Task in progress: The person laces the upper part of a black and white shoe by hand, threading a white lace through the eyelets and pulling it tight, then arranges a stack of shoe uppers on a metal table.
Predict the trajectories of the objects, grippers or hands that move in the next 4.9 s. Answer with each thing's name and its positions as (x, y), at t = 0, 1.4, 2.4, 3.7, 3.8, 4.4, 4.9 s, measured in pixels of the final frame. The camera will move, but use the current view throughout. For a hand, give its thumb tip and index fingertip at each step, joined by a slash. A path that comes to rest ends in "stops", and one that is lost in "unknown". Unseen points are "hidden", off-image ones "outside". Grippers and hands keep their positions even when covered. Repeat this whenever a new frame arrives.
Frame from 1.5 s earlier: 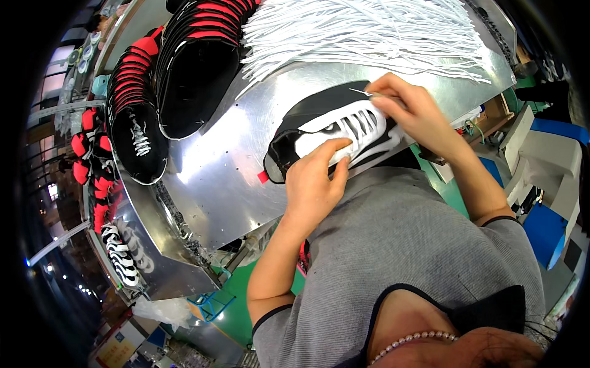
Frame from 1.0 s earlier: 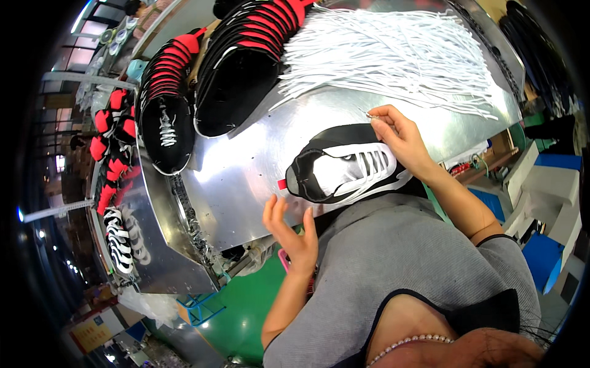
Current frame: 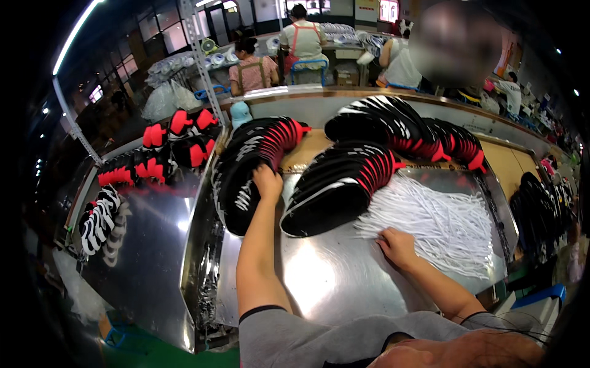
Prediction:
black and white shoe upper: hidden (312, 285) (332, 291) (353, 279) (353, 279) (334, 271) (347, 268)
white shoelace: hidden (449, 314) (361, 279) (380, 298) (380, 297) (357, 290) (371, 287)
left hand: (275, 173)/(267, 168) (377, 290)/(381, 281) (348, 266)/(353, 272) (372, 281)/(372, 274) (372, 281)/(372, 274) (356, 278)/(358, 271) (356, 293)/(353, 283)
right hand: (379, 241)/(380, 234) (454, 282)/(451, 282) (364, 259)/(362, 261) (390, 284)/(389, 280) (389, 284)/(389, 280) (400, 266)/(401, 255) (387, 259)/(391, 247)

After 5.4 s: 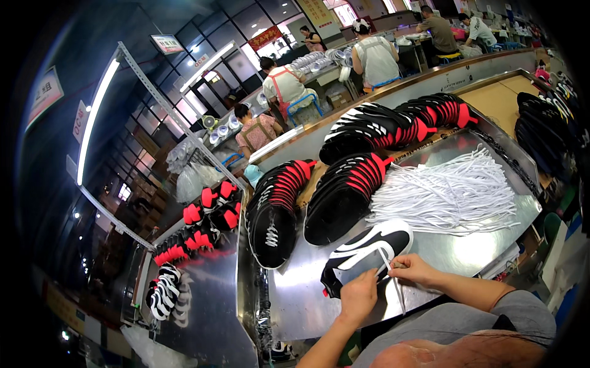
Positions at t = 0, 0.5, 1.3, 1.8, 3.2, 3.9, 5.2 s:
black and white shoe upper: (367, 257) (376, 267) (379, 276) (378, 273) (383, 272) (384, 278) (402, 271)
white shoelace: (392, 274) (415, 277) (396, 261) (393, 263) (399, 284) (401, 285) (319, 284)
left hand: (375, 278)/(374, 270) (374, 284)/(372, 275) (396, 272)/(388, 278) (397, 274)/(391, 277) (391, 282)/(391, 284) (391, 275)/(394, 275) (243, 275)/(240, 278)
right hand: (389, 275)/(391, 278) (447, 287)/(447, 287) (402, 245)/(402, 243) (409, 278)/(412, 275) (407, 262)/(413, 250) (413, 262)/(415, 255) (436, 258)/(436, 251)

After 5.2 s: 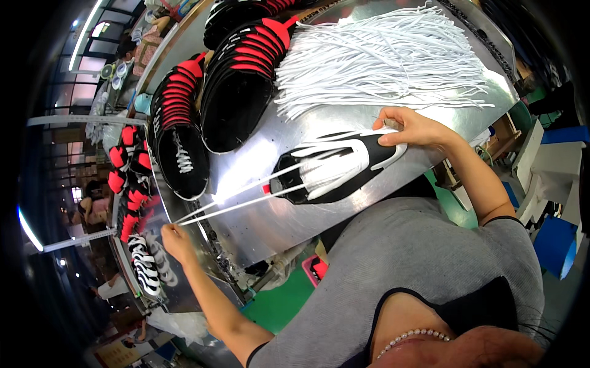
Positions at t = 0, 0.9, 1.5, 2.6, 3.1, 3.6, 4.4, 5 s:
black and white shoe upper: (336, 166) (312, 153) (316, 165) (311, 166) (310, 171) (316, 170) stops
white shoelace: (254, 191) (344, 159) (349, 168) (346, 173) (350, 177) (355, 182) (351, 185) (348, 177)
left hand: (177, 224)/(176, 227) (323, 146)/(319, 143) (318, 147)/(329, 159) (317, 162)/(323, 170) (328, 171)/(330, 165) (322, 165)/(333, 171) (329, 170)/(328, 168) (331, 168)/(325, 163)
right hand: (379, 144)/(378, 133) (340, 139)/(336, 136) (333, 148)/(333, 133) (342, 160)/(342, 154) (331, 168)/(336, 161) (343, 157)/(345, 153) (334, 158)/(333, 153) (340, 155)/(343, 149)

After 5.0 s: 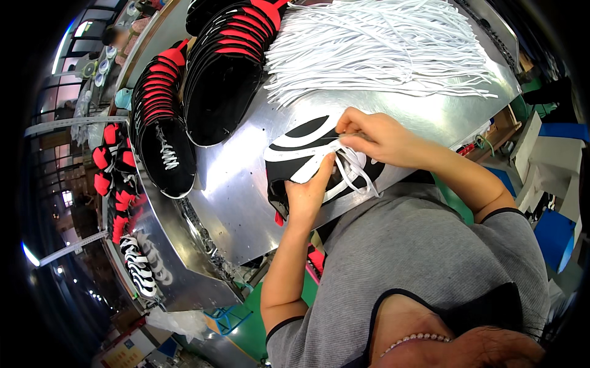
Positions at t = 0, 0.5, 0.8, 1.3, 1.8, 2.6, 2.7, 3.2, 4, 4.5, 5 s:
black and white shoe upper: (315, 163) (314, 163) (318, 166) (327, 161) (322, 159) (313, 150) (308, 156) (305, 148) (310, 151) (305, 153) (320, 158)
white shoelace: (353, 168) (352, 170) (354, 177) (349, 162) (303, 158) (334, 153) (327, 156) (328, 150) (327, 149) (316, 143) (357, 194)
small lacing hook tool: (350, 135) hidden hidden hidden hidden hidden hidden hidden hidden hidden (337, 164)
left hand: (332, 157)/(324, 151) (327, 163)/(323, 156) (329, 160)/(334, 168) (333, 144)/(329, 136) (231, 240)/(224, 240) (322, 171)/(316, 166) (318, 171)/(309, 163) (320, 163)/(309, 158) (328, 171)/(319, 166) (332, 173)/(324, 170) (333, 186)/(335, 183)
right hand: (344, 144)/(346, 137) (341, 153)/(342, 143) (347, 152)/(345, 141) (329, 120)/(325, 119) (325, 107)/(325, 109) (313, 108)/(316, 107) (309, 113)/(313, 112) (340, 158)/(342, 152) (344, 163)/(346, 161) (330, 156)/(334, 150) (344, 171)/(334, 163)

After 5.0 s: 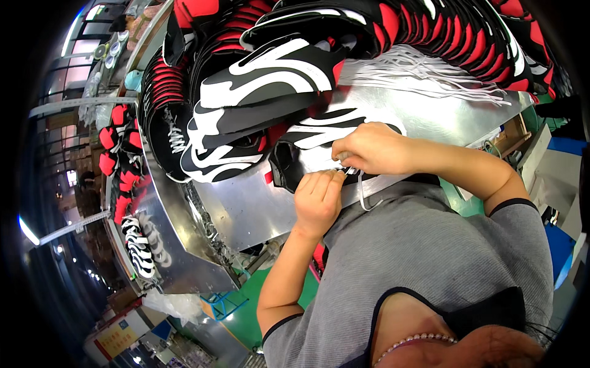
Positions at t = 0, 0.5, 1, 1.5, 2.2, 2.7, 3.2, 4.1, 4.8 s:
black and white shoe upper: (327, 149) (328, 153) (330, 158) (330, 155) (336, 148) (347, 137) (350, 144) (350, 142) (340, 155)
white shoelace: (361, 189) (359, 157) (360, 162) (362, 165) (357, 159) (365, 144) (375, 160) (362, 133) (357, 152)
small lacing hook tool: (344, 156) (353, 118) hidden hidden hidden (400, 151) (396, 152) (386, 156) hidden
left hand: (338, 178)/(340, 175) (348, 173)/(329, 151) (337, 149)/(319, 142) (339, 156)/(325, 143) (322, 154)/(312, 140) (357, 161)/(348, 152) (358, 162)/(353, 149) (367, 157)/(355, 153) (355, 173)/(351, 170)
right hand: (350, 164)/(341, 155) (337, 127)/(333, 119) (347, 133)/(346, 126) (352, 149)/(354, 139) (362, 136)/(362, 124) (381, 155)/(384, 154) (395, 190)/(392, 186) (392, 159)/(396, 154) (410, 155)/(409, 145)

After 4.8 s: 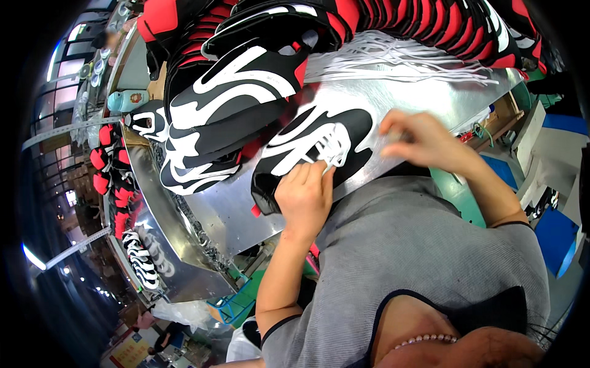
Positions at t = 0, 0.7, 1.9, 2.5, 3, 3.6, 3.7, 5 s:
black and white shoe upper: (313, 152) (295, 161) (308, 170) (294, 174) (296, 172) (297, 170) (298, 157) (287, 162)
white shoelace: (331, 147) (324, 175) (333, 172) (317, 173) (315, 174) (324, 178) (328, 172) hidden
small lacing hook tool: hidden hidden (336, 134) (305, 139) hidden hidden hidden hidden
left hand: (332, 169)/(325, 167) (326, 177)/(324, 182) (326, 183)/(287, 144) (304, 165)/(290, 152) (305, 170)/(288, 160) (310, 171)/(293, 160) (311, 171)/(298, 155) (291, 175)/(283, 153)
right hand: (387, 145)/(386, 134) (335, 163)/(334, 153) (323, 152)/(320, 145) (294, 152)/(292, 142) (324, 162)/(325, 154) (326, 163)/(327, 156) (330, 161)/(328, 155) (310, 174)/(305, 165)

